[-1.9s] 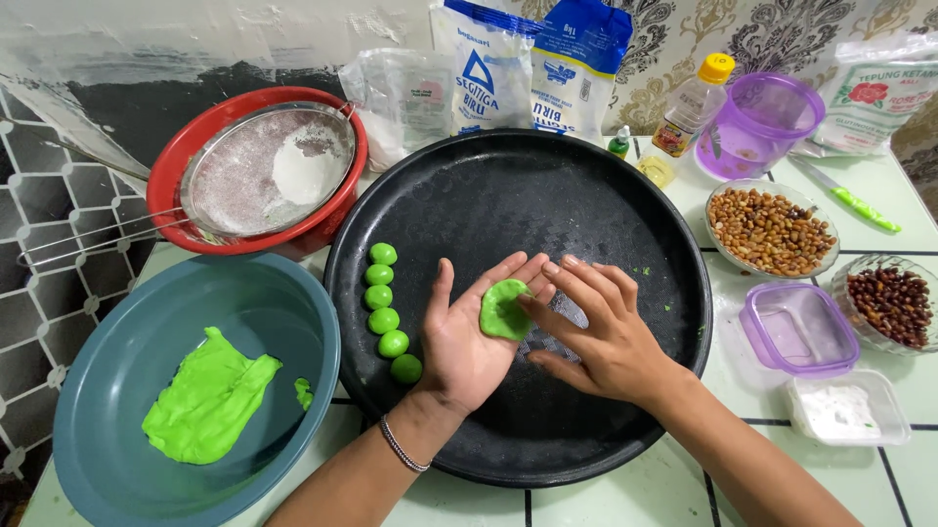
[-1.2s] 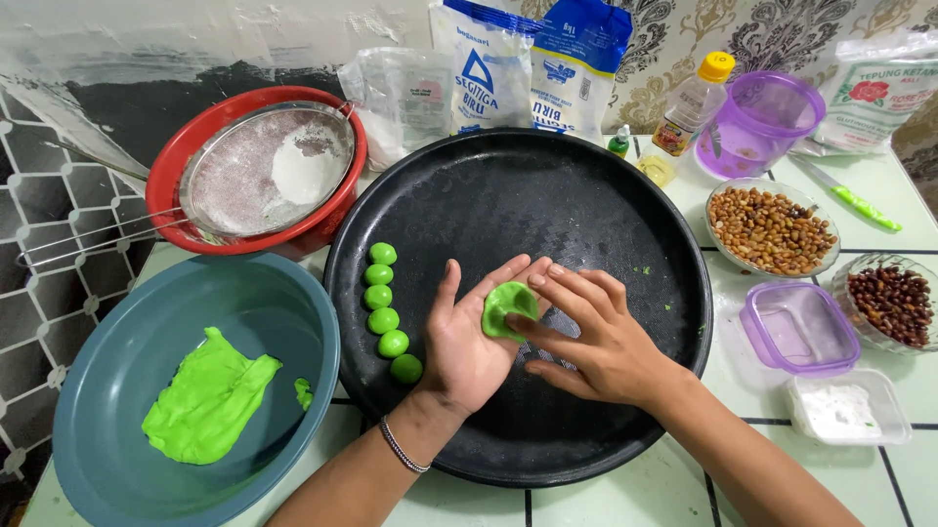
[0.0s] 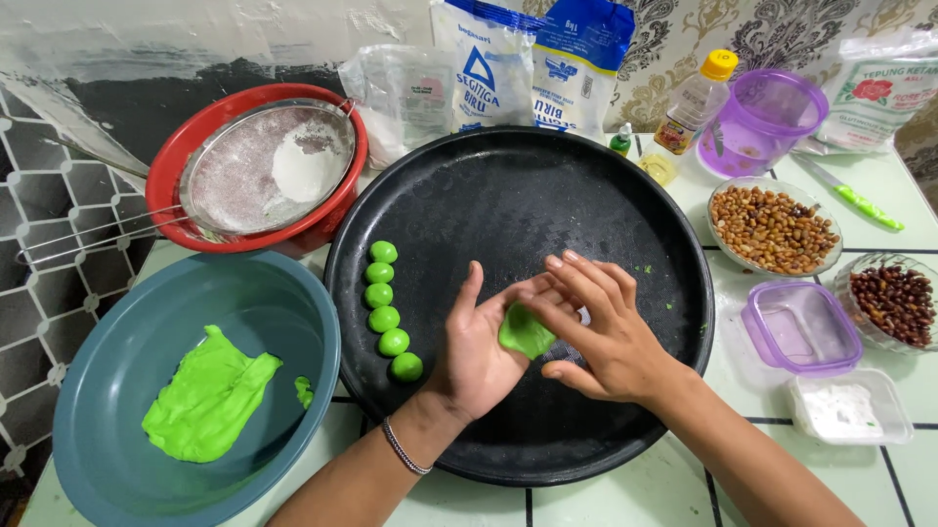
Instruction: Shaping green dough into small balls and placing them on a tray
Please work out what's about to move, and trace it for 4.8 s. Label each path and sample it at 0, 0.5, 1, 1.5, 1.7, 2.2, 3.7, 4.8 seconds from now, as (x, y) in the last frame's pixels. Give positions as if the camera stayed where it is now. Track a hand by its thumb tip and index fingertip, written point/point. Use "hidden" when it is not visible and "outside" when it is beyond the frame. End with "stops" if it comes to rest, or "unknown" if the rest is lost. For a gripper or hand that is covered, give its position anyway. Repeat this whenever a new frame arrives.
small piece of green dough: (525, 329) (529, 325) (511, 312) (502, 308) (498, 305) (498, 304) (504, 307) (511, 314)
left hand: (469, 260)/(556, 271) (475, 264)/(552, 284) (451, 261)/(533, 264) (441, 263)/(515, 257) (432, 261)/(510, 252) (424, 262)/(509, 252) (443, 261)/(519, 257) (483, 282)/(529, 263)
right hand: (539, 379)/(524, 305) (534, 392)/(508, 334) (531, 397)/(503, 343) (532, 390)/(509, 343) (529, 386)/(513, 341) (528, 380)/(519, 340) (525, 368)/(519, 327) (524, 358)/(528, 309)

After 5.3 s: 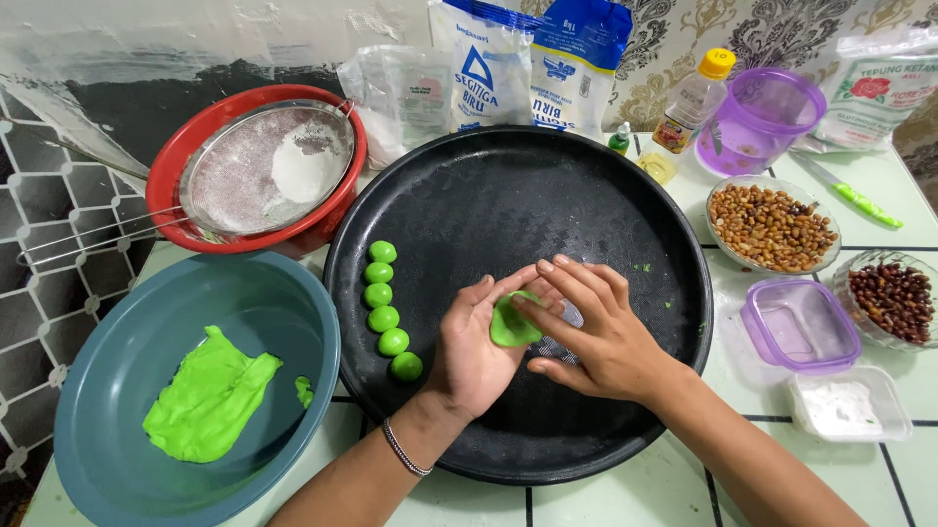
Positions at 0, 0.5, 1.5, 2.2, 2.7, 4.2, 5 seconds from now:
left hand: (487, 280)/(538, 268) (483, 269)/(548, 270) (440, 266)/(517, 255) (456, 267)/(517, 258) (454, 267)/(514, 257) (508, 286)/(533, 271) (506, 293)/(537, 271)
right hand: (525, 367)/(519, 308) (523, 380)/(508, 329) (522, 374)/(513, 329) (524, 357)/(523, 310) (528, 354)/(522, 312) (551, 336)/(541, 288) (754, 249)/(743, 243)

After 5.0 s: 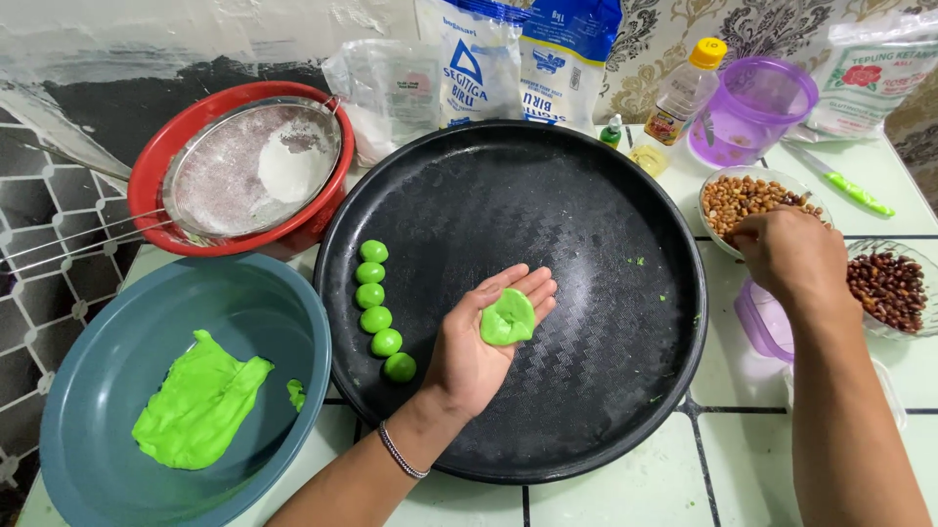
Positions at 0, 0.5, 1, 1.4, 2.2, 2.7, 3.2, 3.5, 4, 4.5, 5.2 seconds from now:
small piece of green dough: (507, 318) (508, 317) (507, 318) (509, 319) (509, 320) (505, 324) (506, 321) (503, 320) (511, 320) (525, 340) (536, 307)
left hand: (497, 291)/(528, 268) (490, 285)/(529, 268) (491, 286)/(530, 271) (491, 288)/(531, 271) (492, 292)/(531, 271) (489, 281)/(537, 276) (483, 278)/(531, 273) (476, 270)/(524, 267) (481, 276)/(539, 276) (484, 278)/(521, 260) (544, 317)/(548, 284)
right hand: (745, 240)/(735, 235) (743, 240)/(743, 242) (740, 252)/(741, 248) (737, 233)/(741, 239) (731, 217)/(735, 211) (524, 338)/(512, 331) (542, 324)/(515, 325) (522, 346)/(507, 312) (528, 340)/(523, 333) (531, 335)/(522, 320) (549, 308)/(554, 277)

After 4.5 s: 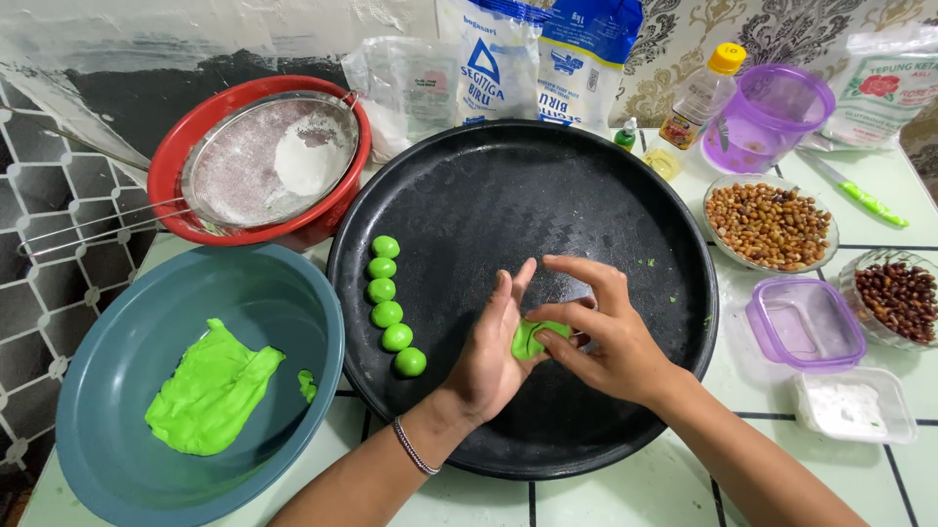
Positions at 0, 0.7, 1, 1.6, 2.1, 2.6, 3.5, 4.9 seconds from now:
small piece of green dough: (536, 337) (548, 304) (544, 305) (543, 309) (532, 295) stops
left hand: (499, 273)/(534, 258) (556, 314)/(560, 283) (553, 313)/(558, 287) (554, 316)/(560, 291) (532, 296)/(538, 277) stops
right hand: (543, 332)/(534, 317) (562, 305)/(567, 275) (563, 301)/(569, 271) (566, 303)/(574, 268) (566, 302)/(582, 258) (566, 299)/(585, 258) (567, 299)/(599, 246) (583, 291)/(594, 289)

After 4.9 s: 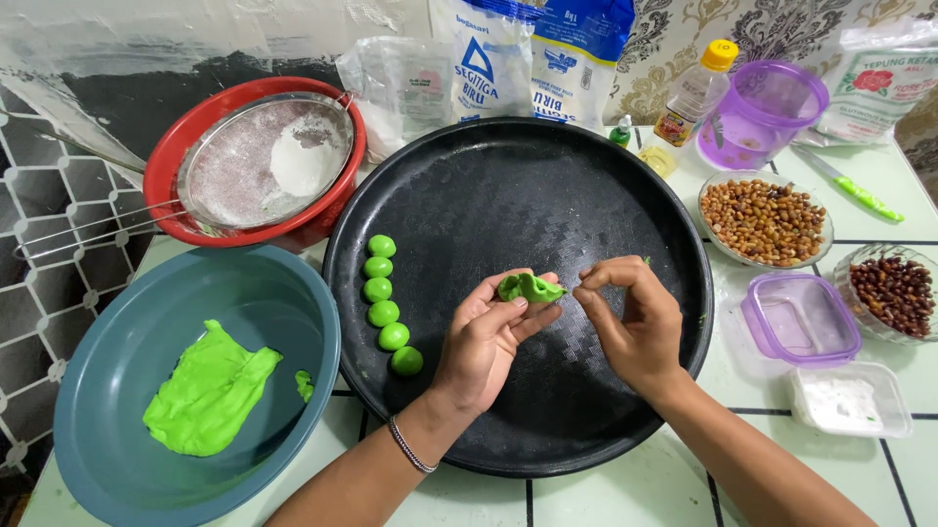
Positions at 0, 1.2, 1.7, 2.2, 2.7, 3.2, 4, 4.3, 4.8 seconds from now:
small piece of green dough: (529, 288) (530, 290) (535, 297) (542, 301) (543, 307) (552, 306) (560, 312) stops
left hand: (525, 300)/(531, 273) (526, 301)/(532, 273) (541, 310)/(547, 273) (547, 327)/(552, 278) (545, 320)/(557, 283) (540, 314)/(556, 283) (508, 276)/(570, 284) (505, 276)/(567, 291) (508, 280)/(565, 294)
right hand: (578, 288)/(588, 286) (563, 299)/(595, 255) (564, 303)/(600, 259) (568, 301)/(605, 262) (561, 306)/(593, 267) (560, 308)/(584, 265) (545, 318)/(577, 271) (542, 321)/(575, 272) (537, 329)/(568, 277)

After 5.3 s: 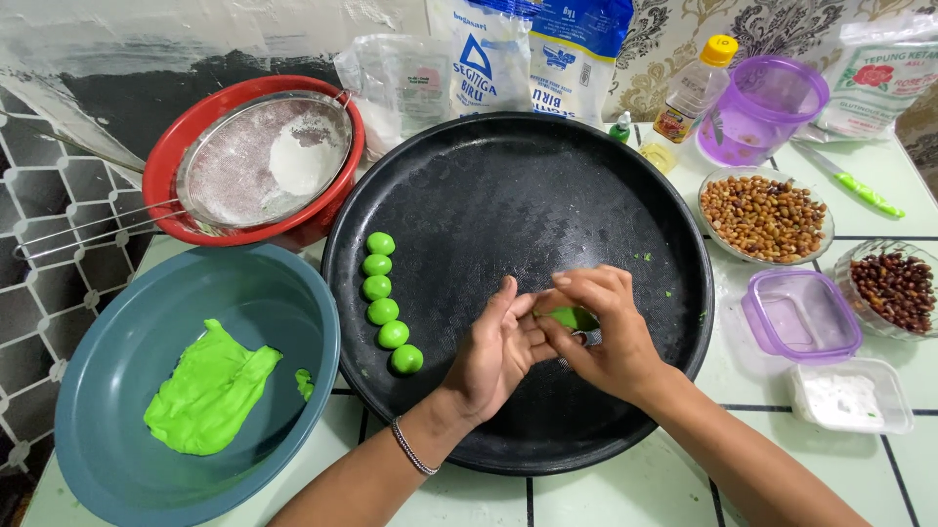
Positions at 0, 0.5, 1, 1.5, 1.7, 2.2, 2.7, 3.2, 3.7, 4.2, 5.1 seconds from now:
small piece of green dough: (570, 318) (571, 320) (568, 319) (566, 320) (566, 323) (569, 318) (548, 293) (541, 304) (532, 307) (551, 304) (537, 310)
left hand: (508, 276)/(568, 295) (513, 276)/(571, 283) (516, 279)/(568, 276) (515, 283)/(565, 281) (516, 277)/(565, 279) (517, 285)/(559, 285) (537, 299)/(538, 281) (536, 298)/(526, 290) (536, 305)/(517, 289) (543, 305)/(542, 285) (524, 293)/(516, 281)
right hand: (543, 321)/(561, 281) (542, 322)/(554, 279) (540, 323)/(561, 266) (531, 336)/(551, 271) (531, 339)/(549, 273) (544, 323)/(556, 279) (566, 300)/(600, 252) (556, 301)/(582, 251) (543, 306)/(553, 265) (561, 295)/(552, 286) (539, 326)/(537, 301)

